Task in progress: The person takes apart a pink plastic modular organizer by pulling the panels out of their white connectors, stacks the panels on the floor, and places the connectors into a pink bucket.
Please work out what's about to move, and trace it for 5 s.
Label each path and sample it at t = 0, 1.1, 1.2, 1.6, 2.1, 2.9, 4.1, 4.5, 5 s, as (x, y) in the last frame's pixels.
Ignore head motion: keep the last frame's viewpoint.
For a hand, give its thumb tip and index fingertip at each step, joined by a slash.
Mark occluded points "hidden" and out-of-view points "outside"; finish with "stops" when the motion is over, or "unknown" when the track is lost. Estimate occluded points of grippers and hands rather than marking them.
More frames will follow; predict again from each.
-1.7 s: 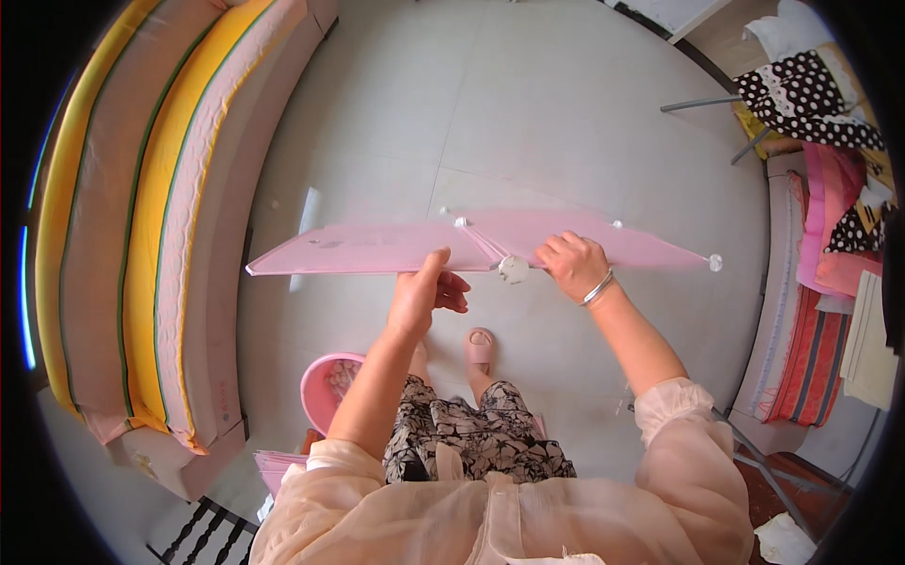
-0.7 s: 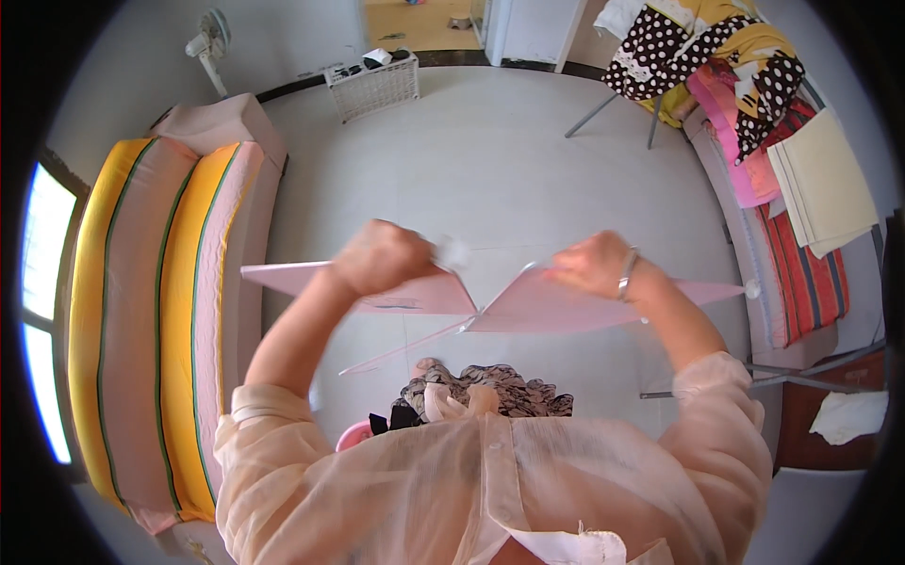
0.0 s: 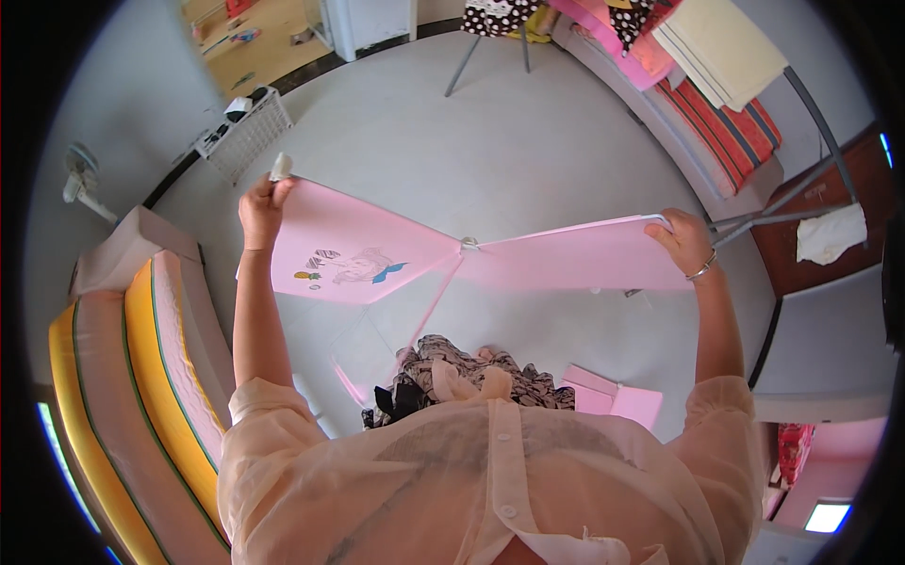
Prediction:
pink panel with cartoon print: (353, 251) (634, 203) (635, 207) (622, 213) (600, 281) (574, 400) (554, 396) (561, 412) (564, 421)
plain pink panel: (580, 254) (591, 340) (591, 340) (591, 398) (584, 422) (623, 411) (604, 461) (606, 470) (603, 470)
plain pink panel: (537, 280) hidden hidden hidden (594, 382) hidden hidden hidden hidden
wire panel frame with pink strip: (417, 325) hidden hidden (573, 314) (619, 348) (632, 391) hidden hidden hidden
white round connector: (281, 167) (606, 75) (609, 81) (642, 150) (623, 258) (587, 387) hidden hidden hidden
white round connector: (468, 244) hidden hidden hidden (647, 375) (653, 399) hidden (602, 379) (597, 382)
left hand: (293, 178)/(280, 184) (615, 89)/(593, 104) (616, 96)/(596, 111) (641, 161)/(628, 163) (617, 263)/(617, 251) (586, 380)/(595, 380) (583, 393)/(589, 387) (591, 419)/(592, 418) (590, 427)/(593, 421)
right hand: (645, 228)/(663, 228) (597, 324)/(601, 337) (599, 326)/(602, 340) (623, 369)/(623, 380) (626, 431)/(618, 444) (601, 415)/(594, 425) (607, 396)/(610, 407) (612, 411)/(601, 431) (610, 418)/(595, 433)

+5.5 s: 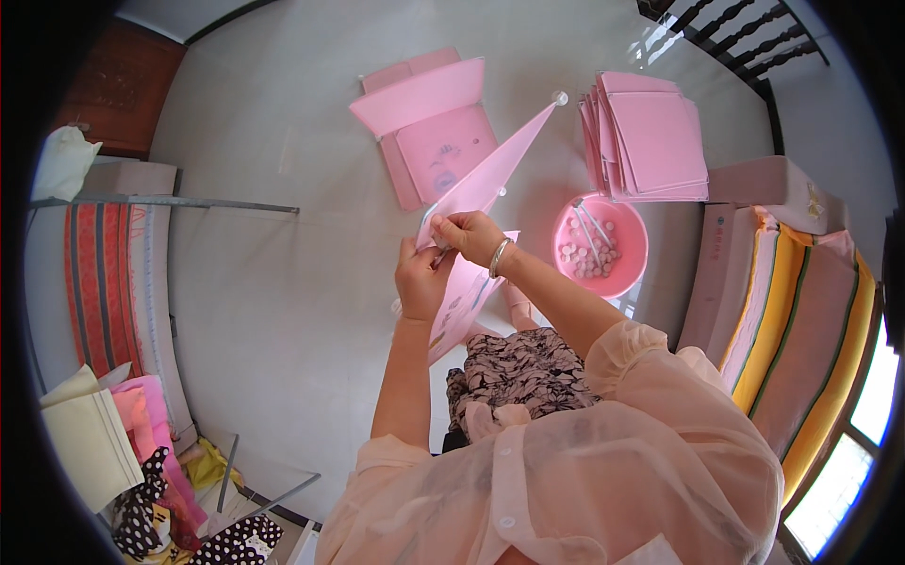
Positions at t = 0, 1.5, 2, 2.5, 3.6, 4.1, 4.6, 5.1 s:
pink panel with cartoon print: (461, 299) (463, 306) (468, 306) (475, 296) (472, 277) (467, 276) (468, 276) (467, 267)
plain pink panel: (484, 179) (522, 197) (528, 193) (548, 200) (551, 179) (541, 184) (527, 185) (522, 179)
white round connector: hidden hidden hidden hidden hidden (476, 207) (466, 208) (456, 201)
white round connector: (560, 99) (609, 145) (607, 136) (630, 158) (626, 139) (621, 149) (609, 156) (602, 145)
white round connector: (502, 191) (526, 216) (529, 214) hidden hidden hidden hidden hidden
white round connector: (397, 305) (400, 302) hidden hidden (408, 278) hidden hidden hidden
left hand: (454, 250)/(444, 250) (470, 262)/(457, 264) (483, 261)/(471, 262) (494, 261)/(479, 260) (491, 236)/(476, 239) (472, 226)/(461, 227) (463, 227)/(454, 222) (456, 220)/(450, 214)
right hand: (433, 221)/(437, 235) (472, 253)/(473, 239) (480, 248)/(486, 234) (495, 233)/(490, 235) (494, 200)/(497, 210) (475, 200)/(485, 199) (455, 230)/(473, 197) (438, 227)/(461, 197)

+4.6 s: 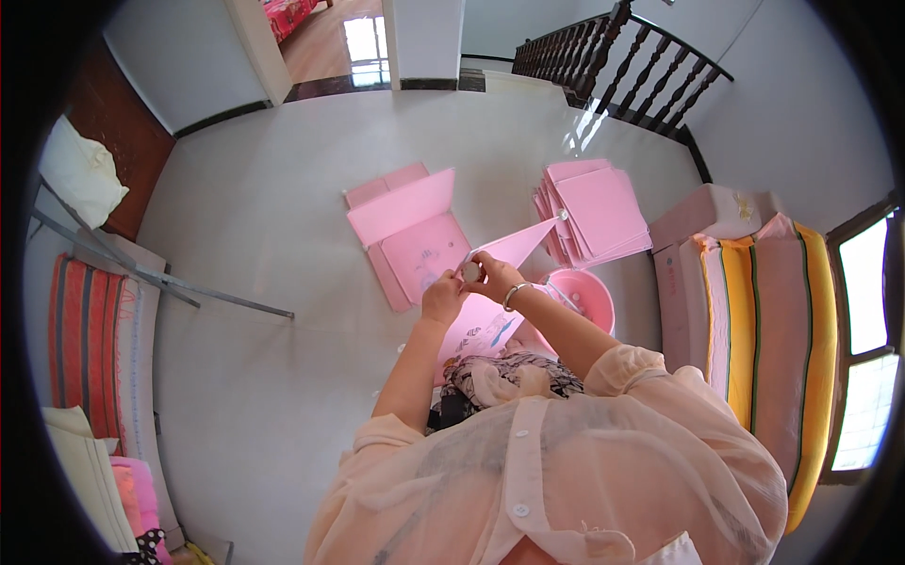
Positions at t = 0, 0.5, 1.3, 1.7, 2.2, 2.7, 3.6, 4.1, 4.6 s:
pink panel with cartoon print: (477, 328) (474, 322) (473, 319) (470, 318) (484, 299) (570, 276) (583, 280) (586, 260) (557, 257)
plain pink panel: (512, 247) (508, 243) (510, 238) (520, 242) (483, 237) (517, 253) (504, 268) (483, 243) (475, 223)
plain pink panel: hidden hidden hidden hidden hidden (453, 283) (459, 278) (459, 263) (455, 270)
wire panel frame with pink strip: hidden hidden hidden hidden hidden (447, 314) (459, 309) (459, 293) (455, 303)
white round connector: (471, 271) (464, 266) (462, 258) (458, 256) (428, 258) (432, 258) (438, 257) (414, 247) (415, 247)
white round connector: (563, 215) (557, 208) (559, 205) (570, 219) (551, 200) (583, 238) (583, 233) (583, 230) (562, 198)
white round connector: hidden hidden (403, 336) (395, 324) hidden hidden (410, 257) (406, 255) (401, 278)
left hand: (468, 289)/(460, 287) (461, 286)/(456, 282) (464, 276)/(452, 278) (462, 271)/(447, 279) (428, 271)/(426, 269) (417, 255)/(425, 259) (431, 247)/(439, 249) (397, 233)/(410, 239) (402, 234)/(416, 242)
right hand: (466, 287)/(474, 264) (454, 285)/(466, 264) (459, 274)/(470, 250) (462, 275)/(461, 247) (470, 260)/(466, 254) (481, 256)/(476, 250) (481, 259)/(483, 259) (493, 237)/(495, 233) (499, 234)/(493, 205)

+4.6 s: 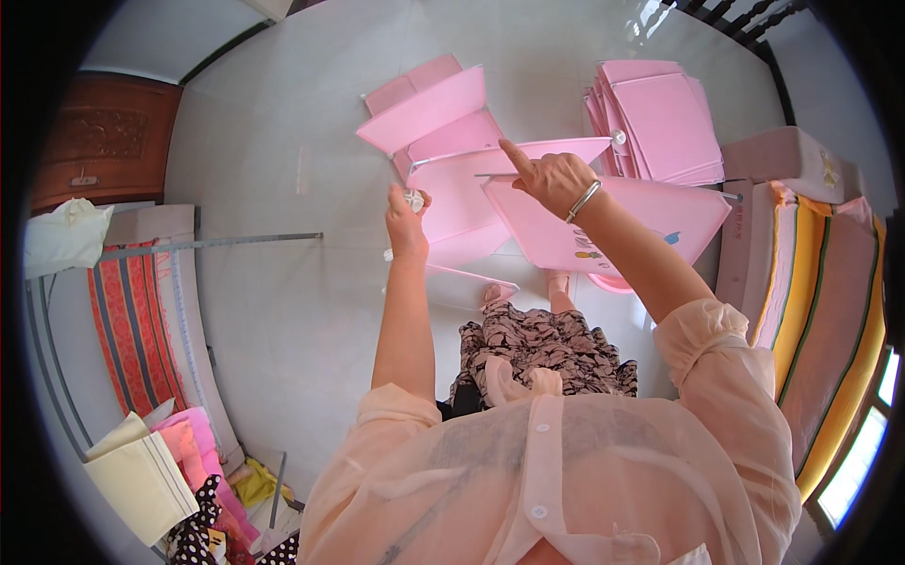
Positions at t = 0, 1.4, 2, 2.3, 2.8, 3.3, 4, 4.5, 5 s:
pink panel with cartoon print: (601, 226) (570, 268) (552, 246) (648, 232) (710, 190) (667, 137) (651, 109) stops
plain pink panel: (488, 169) (604, 232) (506, 191) (494, 190) (510, 184) (492, 202) (467, 229) (388, 251) (444, 236)
plain pink panel: (460, 237) hidden (471, 199) (490, 220) (475, 226) (479, 227) hidden hidden hidden
wire panel frame with pink strip: (460, 282) hidden (476, 245) (470, 253) (470, 254) (458, 262) (441, 275) (395, 282) (446, 301)
white round connector: (618, 138) (664, 259) (660, 238) (649, 211) (629, 168) (614, 194) (577, 231) (559, 264) hidden
white round connector: hidden hidden hidden hidden (570, 215) (560, 216) (536, 232) (496, 251) (512, 214)
white round connector: (389, 256) hidden hidden (412, 198) (405, 207) hidden hidden hidden hidden
left hand: (393, 186)/(414, 193) (658, 207)/(663, 189) (462, 162)/(458, 155) (435, 152)/(429, 144) (422, 149)/(411, 147) (394, 178)/(383, 176) (405, 244)/(396, 235) (464, 268)/(458, 264) (417, 251)/(406, 245)
right hand: (523, 185)/(514, 143) (522, 192)/(521, 177) (574, 207)/(570, 200) (772, 247)/(768, 243) (773, 259)/(771, 256) (734, 182)/(729, 184) (575, 213)/(579, 222) (563, 245)/(553, 259) (582, 261)/(584, 255)

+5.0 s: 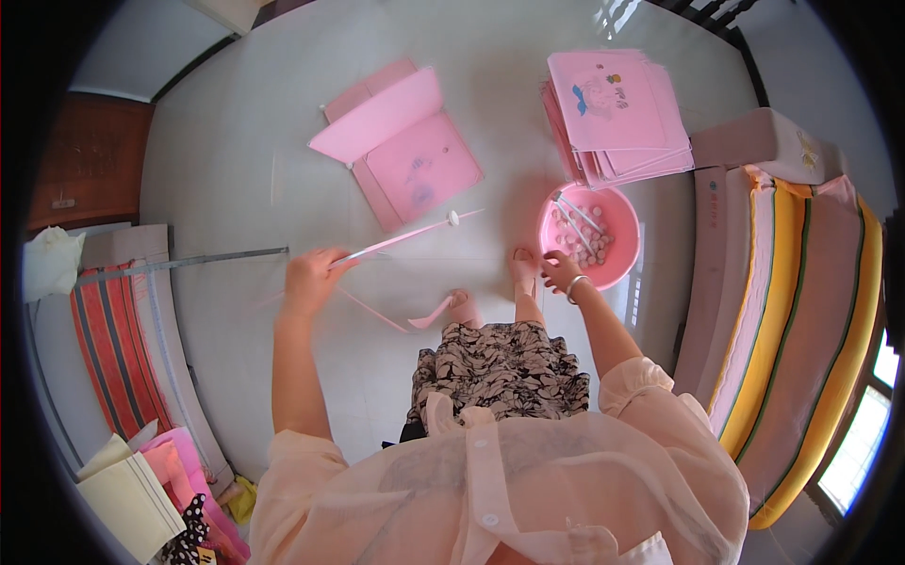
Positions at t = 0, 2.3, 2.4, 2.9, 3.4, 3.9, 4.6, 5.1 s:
plain pink panel: (382, 246) (342, 289) (337, 283) (344, 262) (303, 241) (482, 48) (633, 79) (612, 76)
plain pink panel: hidden (472, 224) (479, 219) (513, 214) (485, 207) (549, 235) (533, 236) (532, 238)
wire panel frame with pink strip: (389, 314) (440, 286) (439, 286) (463, 281) (438, 247) (439, 261) (404, 211) (375, 217)
white round connector: hidden (392, 242) (399, 240) (424, 228) (421, 192) (416, 190) (407, 185) (404, 185)
left hand: (355, 263)/(345, 259) (381, 301)/(385, 294) (374, 306)/(377, 296) (303, 330)/(308, 317) (239, 324)/(243, 310) (298, 131)/(315, 121) (532, 88)/(539, 91) (555, 126)/(551, 134)
right hand: (540, 263)/(543, 257) (529, 259)/(529, 223) (493, 261)/(482, 237) (551, 232)/(552, 229) (533, 229)/(536, 225) (535, 252)/(536, 248) (496, 265)/(501, 261) (498, 265)/(501, 263)

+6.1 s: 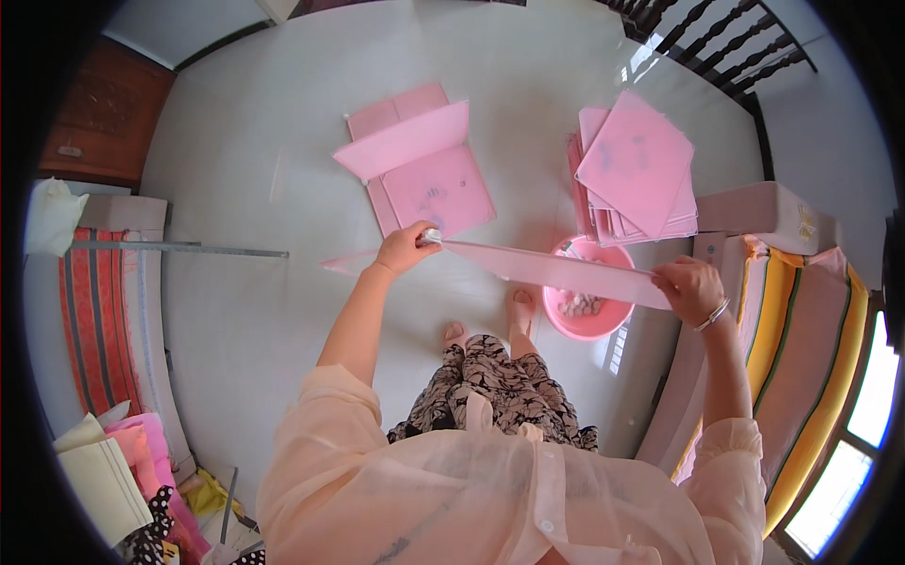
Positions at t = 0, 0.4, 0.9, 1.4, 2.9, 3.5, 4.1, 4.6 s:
plain pink panel: (559, 271) (586, 304) (646, 346) (659, 392) (695, 222) (650, 336) (741, 229) (722, 263)
wire panel frame with pink strip: (353, 263) (297, 303) (235, 422) (232, 456) (323, 287) (258, 325) (255, 231) (355, 284)
white round connector: (431, 236) (438, 240) (429, 331) (392, 348) (481, 198) (380, 261) (696, 28) (585, 107)
left hand: (439, 247)/(432, 230) (448, 258)/(435, 237) (476, 358)/(432, 309) (376, 309)/(423, 318) (150, 241)/(165, 255) (390, 255)/(351, 246) (160, 314)/(174, 318) (332, 196)/(327, 192)
right hand: (663, 278)/(663, 277) (705, 304)/(712, 300) (664, 337)/(684, 331) (691, 319)/(728, 304) (813, 266)/(808, 263) (669, 298)/(693, 289) (813, 301)/(805, 300) (808, 308)/(794, 310)

